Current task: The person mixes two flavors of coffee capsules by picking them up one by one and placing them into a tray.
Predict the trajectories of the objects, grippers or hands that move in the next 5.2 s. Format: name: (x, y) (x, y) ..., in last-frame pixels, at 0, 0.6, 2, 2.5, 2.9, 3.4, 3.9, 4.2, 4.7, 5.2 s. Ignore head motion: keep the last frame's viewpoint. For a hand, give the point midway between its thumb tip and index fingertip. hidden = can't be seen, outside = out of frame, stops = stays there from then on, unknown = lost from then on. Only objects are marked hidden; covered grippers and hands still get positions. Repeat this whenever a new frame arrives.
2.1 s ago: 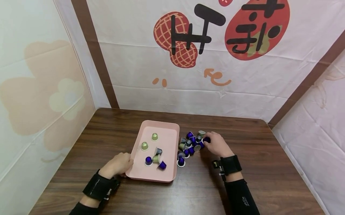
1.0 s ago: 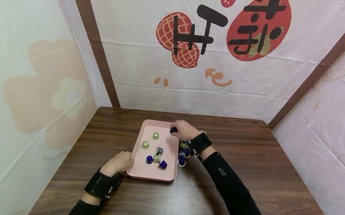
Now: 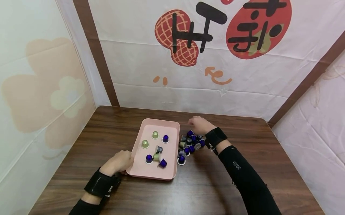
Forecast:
green coffee capsule: (202, 132) (201, 131) (200, 131) (184, 135) (172, 142) (168, 144) (172, 153) stops
right hand: (183, 126) (192, 130) (192, 133) (175, 137) (162, 143) (158, 145) (165, 141) (178, 140) (194, 139) (196, 142)

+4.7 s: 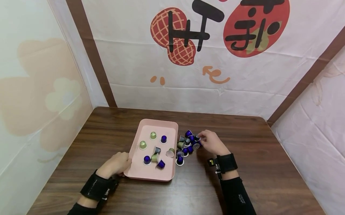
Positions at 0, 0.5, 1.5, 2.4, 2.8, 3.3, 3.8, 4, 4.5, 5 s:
blue coffee capsule: (201, 143) (201, 143) (206, 139) (186, 138) (174, 131) (167, 131) (166, 135) stops
right hand: (192, 139) (194, 142) (196, 140) (176, 138) (164, 133) (158, 130) (166, 128) (174, 130) (187, 137) (188, 145)

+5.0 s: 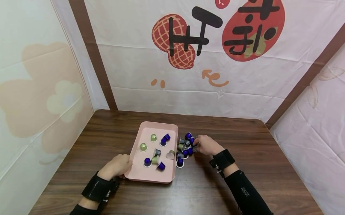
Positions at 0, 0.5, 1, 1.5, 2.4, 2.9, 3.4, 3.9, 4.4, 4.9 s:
blue coffee capsule: (196, 148) (198, 151) (199, 150) (196, 145) (170, 146) (165, 146) stops
right hand: (188, 147) (188, 151) (190, 150) (186, 147) (159, 148) (155, 147) (162, 144) (180, 138) (187, 138) (188, 139)

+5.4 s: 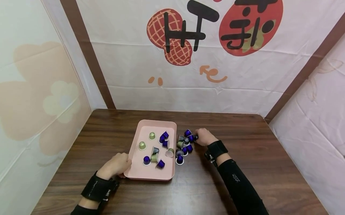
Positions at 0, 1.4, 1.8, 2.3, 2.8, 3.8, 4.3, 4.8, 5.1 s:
dark gray coffee capsule: (196, 137) (160, 139) (154, 144) (150, 140) stops
blue coffee capsule: (180, 159) (180, 159) (180, 159) (180, 159) (179, 160) (185, 163) (188, 162) (180, 155) (166, 157)
right hand: (188, 138) (153, 140) (147, 139) (159, 141) (170, 154) (177, 165) (179, 163) (171, 157) (158, 159)

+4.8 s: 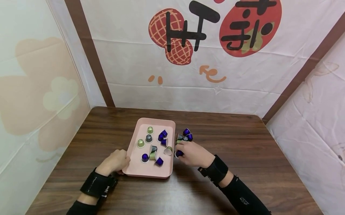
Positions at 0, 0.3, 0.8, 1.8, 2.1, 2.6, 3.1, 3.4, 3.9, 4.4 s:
blue coffee capsule: (179, 153) (165, 155) (147, 164) stops
right hand: (170, 155) (157, 157) (140, 163) (163, 147) (174, 143) (183, 142) (180, 146) (179, 147) (181, 145) (172, 147)

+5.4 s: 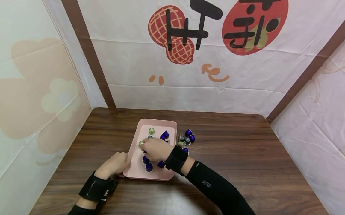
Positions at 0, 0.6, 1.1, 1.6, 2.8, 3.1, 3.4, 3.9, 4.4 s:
blue coffee capsule: (192, 138) (192, 138) (192, 138) hidden (194, 139) (197, 139) (199, 141) (203, 138) (196, 133)
right hand: (138, 152) (133, 150) (146, 141) (173, 133) (184, 139) (187, 140) (189, 142) (192, 139) (185, 134)

